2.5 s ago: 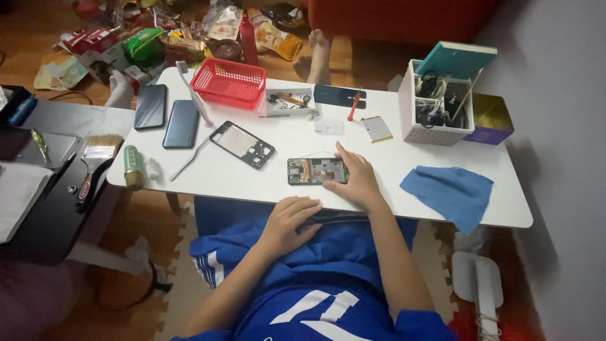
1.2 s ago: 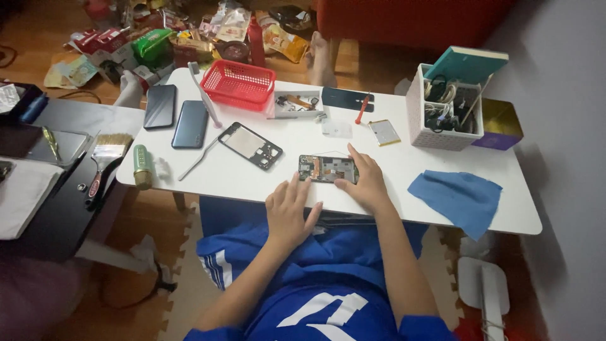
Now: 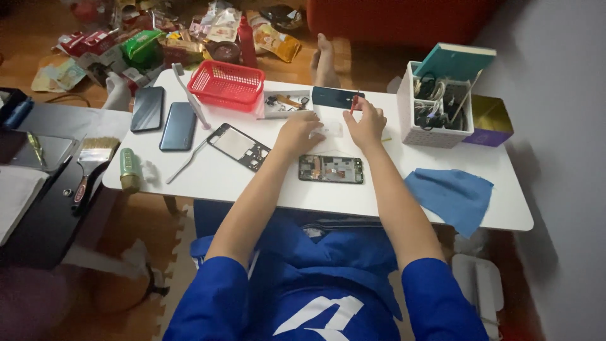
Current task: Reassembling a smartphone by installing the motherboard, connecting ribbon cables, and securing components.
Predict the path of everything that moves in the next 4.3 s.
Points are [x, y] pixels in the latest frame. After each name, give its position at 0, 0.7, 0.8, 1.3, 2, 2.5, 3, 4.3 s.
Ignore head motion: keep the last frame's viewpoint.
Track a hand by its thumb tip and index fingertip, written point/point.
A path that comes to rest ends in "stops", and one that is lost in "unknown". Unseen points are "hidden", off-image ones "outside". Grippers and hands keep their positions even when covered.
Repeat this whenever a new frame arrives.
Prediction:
red precision screwdriver: [354, 103] [345, 111] [342, 113] [342, 114] [342, 114] [351, 119] [339, 128] [342, 125]
right hand: [345, 113]/[354, 101] [341, 117]/[339, 118] [339, 120]/[337, 123] [340, 121]/[336, 123] [344, 118]/[343, 116] [350, 115]/[352, 115] [340, 117]/[339, 124] [350, 113]/[344, 121]

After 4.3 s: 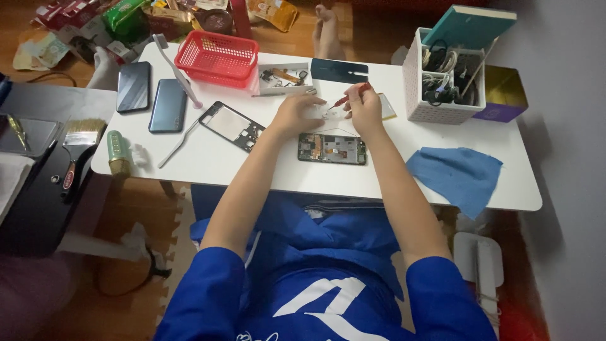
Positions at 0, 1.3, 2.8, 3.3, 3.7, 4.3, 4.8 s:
red precision screwdriver: [345, 99] [339, 103] [340, 127] [339, 153] stops
left hand: [323, 120]/[324, 100] [321, 121]/[323, 102] [300, 162]/[302, 152] [307, 176]/[313, 159] stops
right hand: [353, 85]/[347, 94] [340, 93]/[339, 100] [343, 120]/[338, 127] [339, 153]/[338, 150] [338, 152]/[335, 150] stops

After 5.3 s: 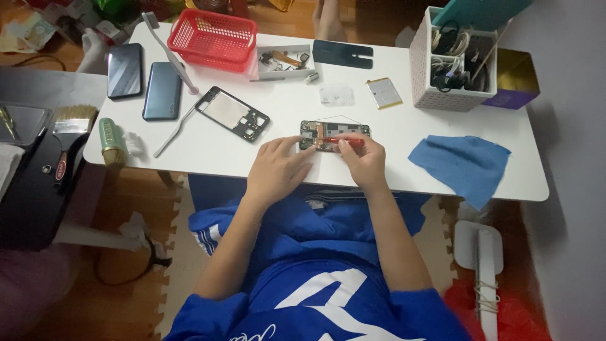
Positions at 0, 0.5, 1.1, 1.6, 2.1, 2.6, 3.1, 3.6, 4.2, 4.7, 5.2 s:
left hand: [308, 164]/[314, 149] [308, 165]/[314, 149] [308, 165]/[314, 149] [308, 166]/[314, 149] [303, 148]/[301, 140] [312, 145]/[309, 141] [310, 147]/[311, 142] [310, 147]/[310, 142] stops

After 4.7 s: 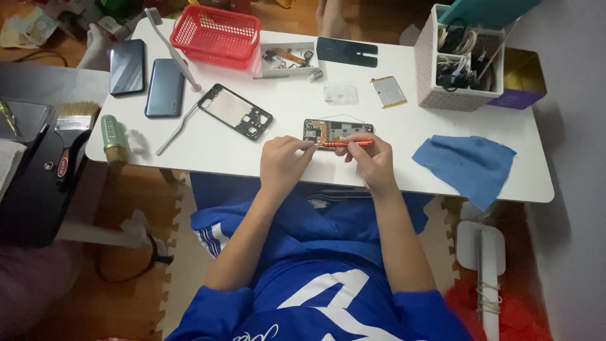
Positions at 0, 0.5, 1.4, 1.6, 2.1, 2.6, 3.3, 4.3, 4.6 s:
red precision screwdriver: [345, 144] [346, 143] [344, 144] [345, 144] [343, 145] [342, 146] [342, 145] [357, 134] [334, 125]
left hand: [311, 147]/[312, 143] [312, 148]/[312, 146] [310, 148]/[311, 145] [309, 148]/[311, 145] [309, 149]/[311, 146] [310, 151]/[311, 148] [309, 151]/[311, 148] [325, 161]/[318, 152] [322, 161]/[321, 148]
right hand: [348, 144]/[342, 141] [351, 143]/[343, 141] [348, 144]/[342, 142] [348, 145]/[342, 142] [346, 146]/[340, 143] [345, 146]/[339, 143] [343, 142]/[340, 142] [364, 127]/[355, 131] [335, 111]/[334, 123]

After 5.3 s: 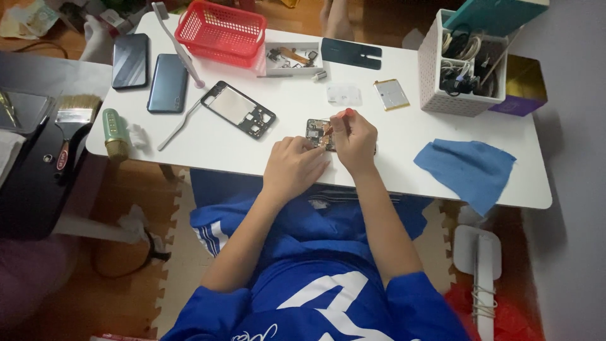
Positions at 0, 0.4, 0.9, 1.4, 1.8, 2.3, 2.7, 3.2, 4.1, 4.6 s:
red precision screwdriver: [336, 126] [335, 126] [336, 126] [335, 126] [334, 124] [324, 114] [316, 118] [328, 117] [329, 119] [327, 125]
right hand: [335, 114]/[335, 124] [334, 114]/[335, 124] [332, 114]/[334, 124] [329, 115]/[334, 124] [329, 114]/[328, 121] [320, 114]/[317, 87] [314, 118]/[309, 100] [326, 116]/[324, 94] [327, 117]/[326, 97] [319, 122]/[320, 107]

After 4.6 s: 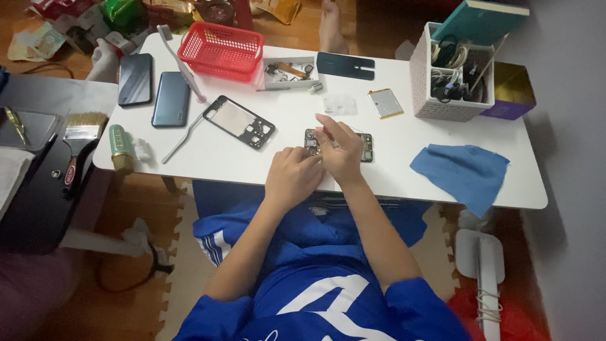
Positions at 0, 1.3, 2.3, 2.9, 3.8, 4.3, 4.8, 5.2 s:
red precision screwdriver: [324, 133] [326, 129] [327, 124] [324, 130] [328, 129] [326, 127] [324, 129] [336, 126]
right hand: [316, 130]/[317, 115] [324, 126]/[322, 110] [320, 127]/[328, 105] [318, 130]/[321, 111] [321, 128]/[326, 110] [323, 127]/[323, 108] [319, 129]/[319, 110] [329, 126]/[344, 103]

